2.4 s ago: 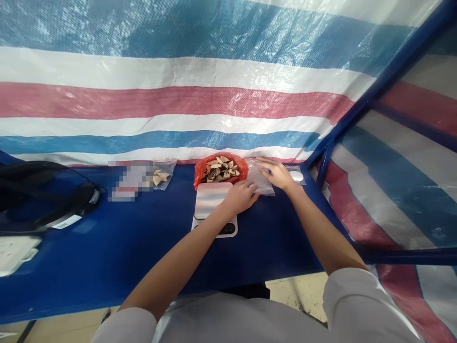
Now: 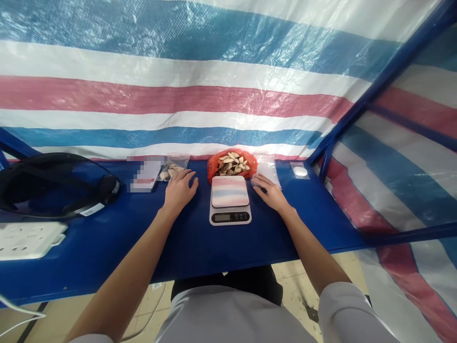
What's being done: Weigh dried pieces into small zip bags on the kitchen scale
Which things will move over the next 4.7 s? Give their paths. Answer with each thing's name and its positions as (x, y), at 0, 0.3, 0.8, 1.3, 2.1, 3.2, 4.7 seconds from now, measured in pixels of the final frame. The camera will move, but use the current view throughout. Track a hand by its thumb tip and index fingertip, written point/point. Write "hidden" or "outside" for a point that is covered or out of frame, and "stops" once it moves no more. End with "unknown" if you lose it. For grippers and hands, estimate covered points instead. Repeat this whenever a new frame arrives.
small clear zip bag: (174, 167) (176, 163) (177, 166) (180, 165) (195, 166) (221, 180) (219, 177)
left hand: (195, 178)/(197, 172) (184, 167)/(187, 160) (186, 173)/(188, 167) (183, 173)/(186, 167) (196, 165)/(195, 160) (213, 178)/(212, 174) (225, 163)/(224, 168)
right hand: (255, 188)/(249, 180) (251, 185)/(245, 180) (250, 187)/(244, 182) (250, 187)/(245, 183) (248, 180)/(241, 174) (233, 177)/(233, 171) (222, 167)/(221, 169)

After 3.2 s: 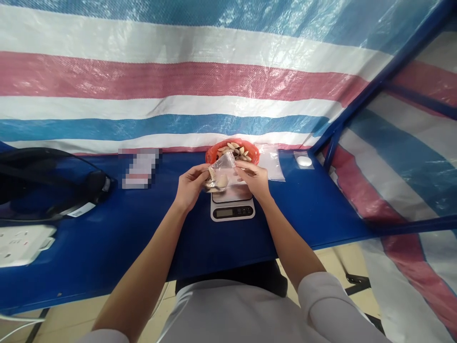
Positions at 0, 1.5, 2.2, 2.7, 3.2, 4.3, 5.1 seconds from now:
small clear zip bag: (221, 173) (219, 167) (219, 168) (216, 165) (217, 165) (216, 165) (224, 151)
left hand: (212, 172)/(211, 166) (225, 154)/(224, 160) (227, 158)/(223, 163) (217, 158)/(211, 165) (211, 158)/(206, 161) (225, 166)/(223, 155) (218, 162)/(211, 160)
right hand: (235, 169)/(234, 163) (221, 159)/(221, 162) (226, 160)/(227, 166) (231, 156)/(227, 160) (229, 158)/(224, 159) (218, 160)/(222, 165) (235, 144)/(234, 147)

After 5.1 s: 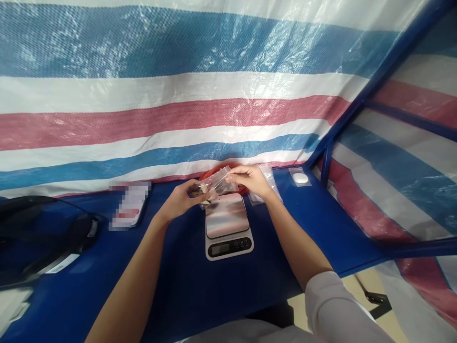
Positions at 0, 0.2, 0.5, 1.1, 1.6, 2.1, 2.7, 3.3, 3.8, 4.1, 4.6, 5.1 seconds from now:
small clear zip bag: (216, 185) (219, 179) (223, 172) (220, 172) (222, 168) (224, 171) (221, 162) (222, 163) (221, 157) (226, 163) (226, 162) (224, 166)
left hand: (212, 196)/(205, 192) (213, 188)/(206, 183) (222, 178)/(214, 175) (218, 170)/(214, 167) (221, 153)/(220, 161) (219, 159)/(214, 164) (220, 148)/(215, 154) (216, 157)/(210, 163) (219, 147)/(216, 154) (221, 150)/(217, 158) (224, 152)/(220, 161) (218, 156)/(215, 165)
right hand: (226, 178)/(227, 177) (233, 169)/(233, 167) (240, 160)/(238, 157) (236, 170)/(234, 171) (238, 169)/(236, 171) (239, 171)/(237, 172) (238, 167)/(237, 170) (239, 167)/(238, 169) (238, 167)/(235, 167) (242, 166)/(241, 167) stops

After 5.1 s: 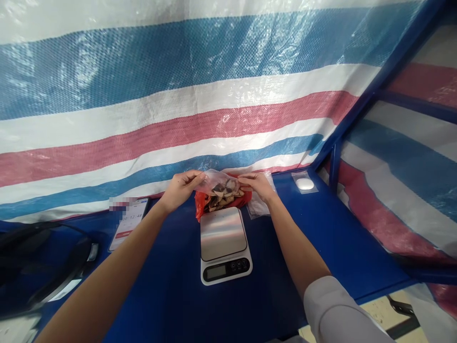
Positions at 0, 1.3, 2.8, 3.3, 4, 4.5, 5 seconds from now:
small clear zip bag: (217, 182) (217, 180) (209, 180) stops
left hand: (207, 175)/(208, 181) (207, 172)/(208, 178) (198, 166)/(202, 170) (193, 167)/(198, 170) stops
right hand: (237, 179)/(236, 178) (236, 179)/(235, 179) (226, 179)/(226, 179) (225, 181)/(226, 181) (227, 182)/(227, 180) (225, 181)/(226, 181) (223, 184)/(225, 182)

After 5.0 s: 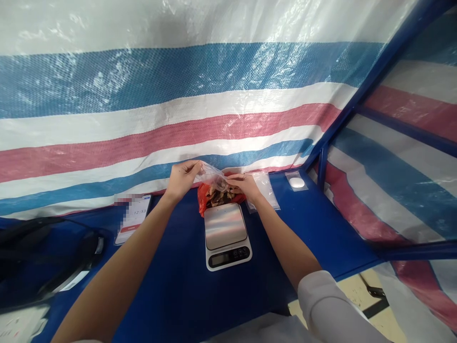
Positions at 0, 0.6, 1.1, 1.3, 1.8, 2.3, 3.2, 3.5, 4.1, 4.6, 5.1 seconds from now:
small clear zip bag: (213, 175) (202, 179) (213, 198) (213, 198) (215, 211) (219, 212) (234, 203) (250, 207) (266, 190) stops
left hand: (201, 164)/(205, 167) (186, 169)/(189, 171) (200, 198)/(203, 198) (201, 201)/(205, 202) (197, 207)/(200, 206) (202, 210)/(202, 208) (229, 200)/(231, 202) (244, 197)/(245, 197) (266, 197)/(267, 194) (268, 208)/(267, 202) (270, 207)/(269, 203)
right hand: (226, 181)/(227, 179) (226, 174)/(227, 173) (226, 185)/(227, 179) (231, 190)/(232, 183) (232, 201)/(234, 195) (235, 201)/(236, 196) (244, 195)/(244, 186) (258, 189)/(255, 184) (269, 173)/(269, 170) (264, 175)/(262, 170) (258, 186)/(251, 183)

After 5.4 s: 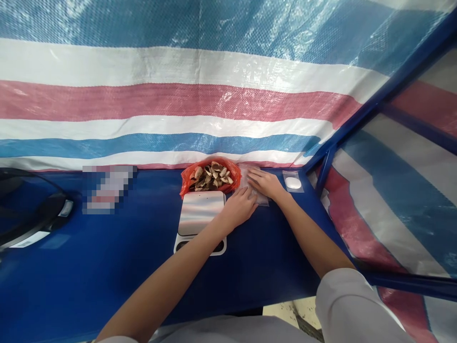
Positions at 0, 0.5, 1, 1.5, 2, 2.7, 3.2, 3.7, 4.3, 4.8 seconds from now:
left hand: (256, 204)/(255, 198) (253, 205)/(252, 196) (252, 203)/(250, 197) (201, 201)/(203, 193) (173, 209)/(173, 195) (175, 210)/(175, 195) (175, 211)/(175, 195) (175, 210)/(175, 195) (173, 202)/(173, 189) (176, 199)/(174, 186)
right hand: (249, 179)/(245, 175) (246, 180)/(242, 174) (255, 176)/(250, 171) (242, 207)/(237, 201) (233, 214)/(230, 201) (233, 214)/(230, 201) (234, 214)/(230, 201) (233, 214)/(229, 201) (239, 208)/(234, 197) (243, 189)/(241, 177)

